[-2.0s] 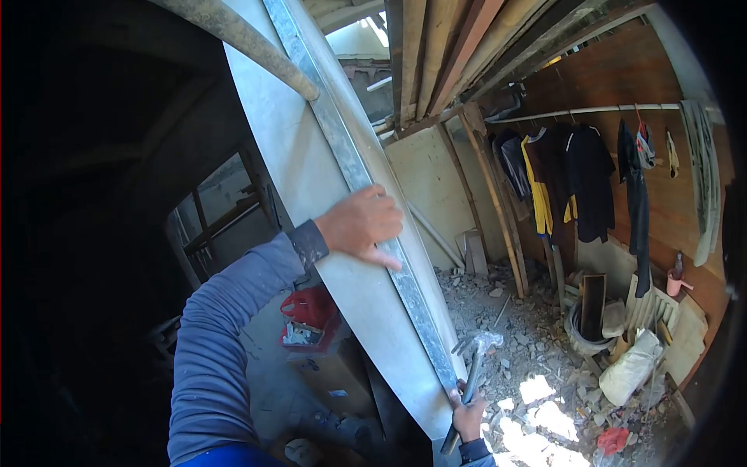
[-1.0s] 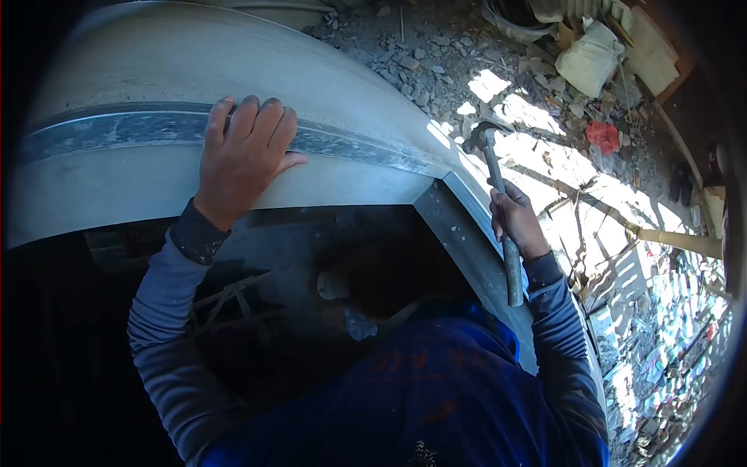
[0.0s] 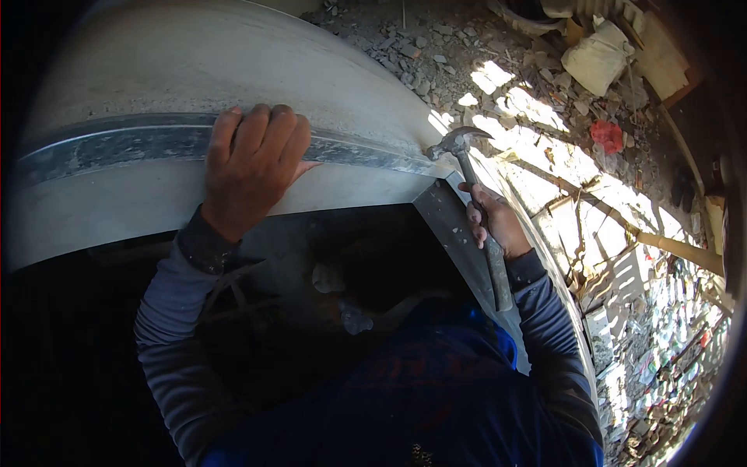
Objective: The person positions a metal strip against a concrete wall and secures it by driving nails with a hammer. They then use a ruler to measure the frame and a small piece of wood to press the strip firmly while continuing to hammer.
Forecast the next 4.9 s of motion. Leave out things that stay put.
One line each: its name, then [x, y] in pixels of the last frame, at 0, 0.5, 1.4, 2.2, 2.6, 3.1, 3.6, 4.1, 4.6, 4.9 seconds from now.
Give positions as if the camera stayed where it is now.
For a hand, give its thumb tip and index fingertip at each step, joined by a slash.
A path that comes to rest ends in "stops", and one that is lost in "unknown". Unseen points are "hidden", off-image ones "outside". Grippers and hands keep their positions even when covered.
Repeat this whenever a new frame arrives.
claw hammer: [476, 196] [450, 178] [437, 177] [414, 169] [435, 179] [431, 170] [402, 161] [432, 202] hidden hidden
left hand: [302, 164]/[297, 122] [303, 154]/[293, 129] [287, 158]/[278, 129] [163, 204]/[95, 179] unknown
right hand: [479, 184]/[460, 190] [461, 172]/[426, 177] [448, 170]/[416, 175] [439, 181]/[395, 178] [455, 201]/[412, 188] [459, 222]/[416, 204] [432, 233]/[423, 232] [438, 282]/[425, 254] unknown

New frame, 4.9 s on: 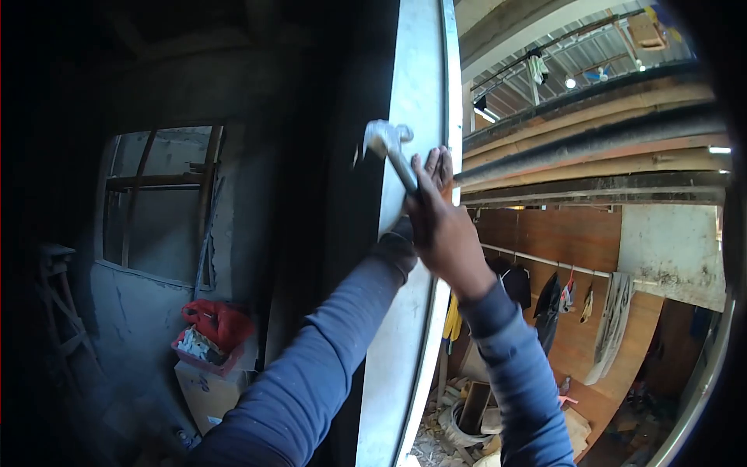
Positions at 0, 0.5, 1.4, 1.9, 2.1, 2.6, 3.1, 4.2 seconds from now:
claw hammer: [404, 173] [416, 108] [420, 120] [424, 125] [427, 130] [436, 271] [468, 259] [431, 237]
left hand: [460, 202]/[448, 155] [469, 199]/[453, 159] [468, 197]/[459, 161] [466, 199]/[458, 161] [464, 196]/[456, 161] [466, 242]/[454, 200] [444, 299]/[437, 295] [444, 299]/[441, 294]
right hand: [417, 212]/[425, 178] [419, 124]/[427, 124] [423, 136]/[432, 138] [425, 145]/[434, 146] [429, 151]/[435, 150] [441, 308]/[450, 274] [473, 290]/[479, 260] [437, 264]/[447, 238]

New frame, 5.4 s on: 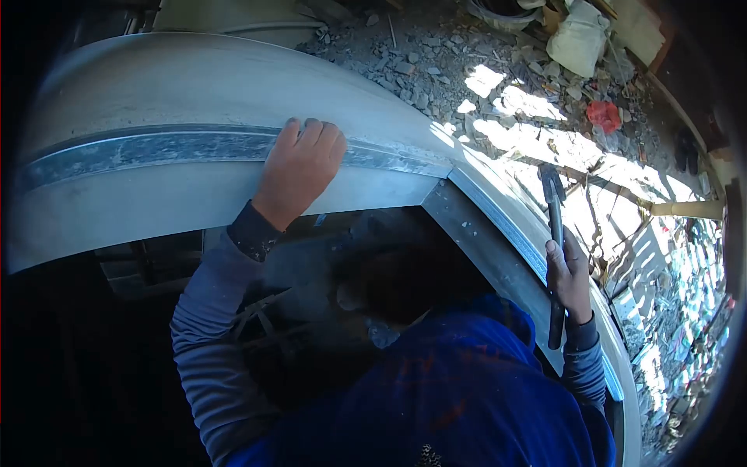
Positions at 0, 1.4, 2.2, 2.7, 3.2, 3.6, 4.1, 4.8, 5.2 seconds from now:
claw hammer: [556, 239] hidden hidden hidden hidden [237, 239] [485, 252] [491, 268] [487, 271]
left hand: [329, 164]/[333, 136] [114, 178]/[103, 116] [150, 162]/[114, 102] [141, 136]/[127, 87] [162, 134]/[152, 100] [244, 166]/[214, 136] [355, 160]/[353, 153] [412, 165]/[411, 154] [423, 165]/[421, 153]

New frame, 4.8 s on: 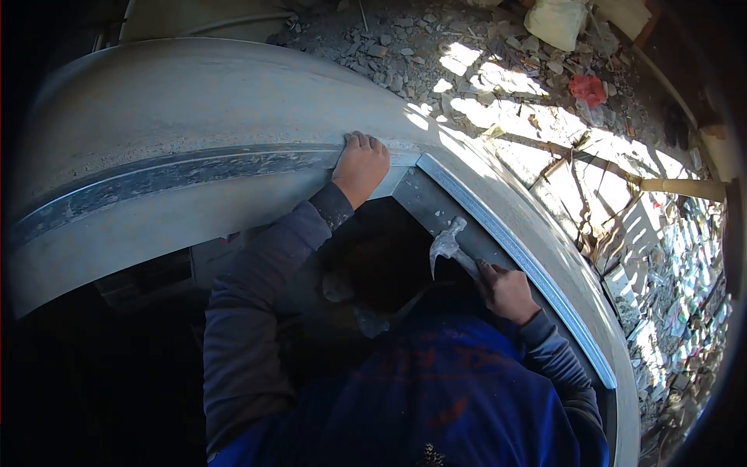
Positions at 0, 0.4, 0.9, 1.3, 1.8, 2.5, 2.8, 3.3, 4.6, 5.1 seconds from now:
short ribbed metal strip: [531, 264] [531, 264] [533, 263] [531, 264] [531, 262] [509, 206] [501, 176] [463, 194] hidden hidden
left hand: [372, 159]/[371, 146] [386, 156]/[384, 143] [394, 158]/[393, 144] [395, 158]/[395, 144] [396, 159]/[395, 145] [433, 241]/[428, 214] [408, 335]/[405, 326] [411, 353]/[411, 346] [387, 361]/[391, 359] [409, 366]/[412, 368]
right hand: [480, 283]/[481, 262] [481, 274]/[474, 258] [488, 258]/[495, 231] [500, 245]/[507, 230] [502, 246]/[508, 230] [494, 249]/[507, 230] [492, 252]/[510, 224] [428, 260]/[428, 238] [396, 271]/[400, 267] [429, 236]/[422, 226]

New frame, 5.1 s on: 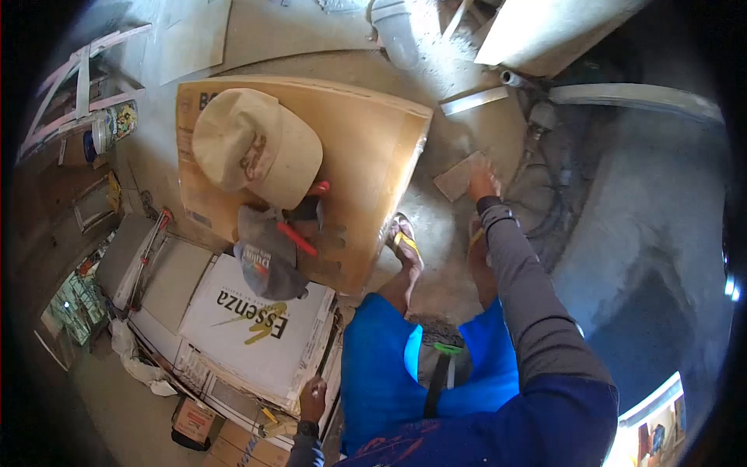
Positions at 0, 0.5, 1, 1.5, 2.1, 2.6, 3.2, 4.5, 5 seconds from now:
claw hammer: [585, 436] [585, 436] [585, 436] [588, 454] [577, 423] [548, 440] outside stops
small flat piece of wood: [460, 177] [465, 189] [399, 290] [544, 285] [640, 263] [644, 250] [659, 241] [675, 263] [679, 272]
short ribbed metal strip: hidden hidden hidden [590, 435] [590, 435] [590, 435] [590, 434] [612, 430] [613, 432]
left hand: [324, 383]/[319, 377] [324, 372]/[320, 365] [413, 410]/[398, 375] outside [652, 449]/[658, 445] [656, 444]/[660, 440] [669, 431]/[673, 427] unknown
right hand: [469, 183]/[475, 160] [471, 188]/[484, 171] [491, 363]/[490, 351] outside [572, 458]/[581, 454] [537, 462]/[544, 460] [577, 457]/[594, 456] outside outside

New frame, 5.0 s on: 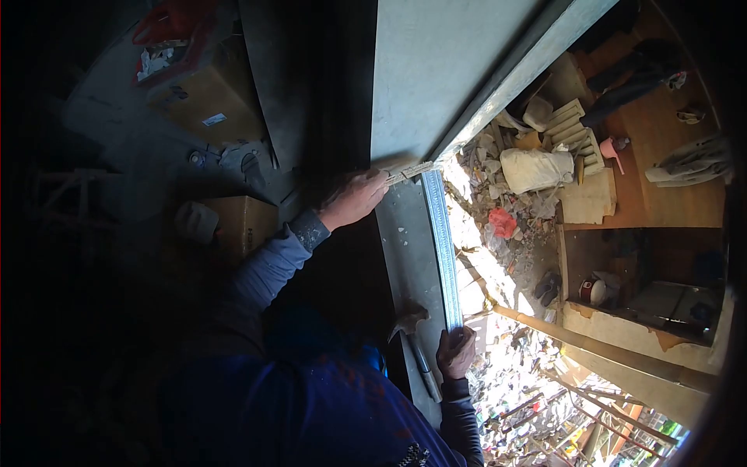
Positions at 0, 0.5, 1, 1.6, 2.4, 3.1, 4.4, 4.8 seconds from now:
small flat piece of wood: [405, 173] [420, 168] [425, 165] [432, 166] [426, 165] stops
left hand: [386, 190]/[382, 182] [399, 179]/[395, 174] [396, 171]/[397, 166] [411, 166]/[409, 163] [405, 178]/[413, 157] [399, 180]/[407, 160] [407, 179]/[409, 166] [412, 177]/[414, 166]
right hand: [446, 332]/[461, 328] [452, 330]/[465, 326] [451, 329]/[468, 318] [450, 330]/[468, 314] [443, 283]/[475, 262] [435, 246]/[449, 238] [435, 249]/[449, 233] [438, 249]/[452, 232]

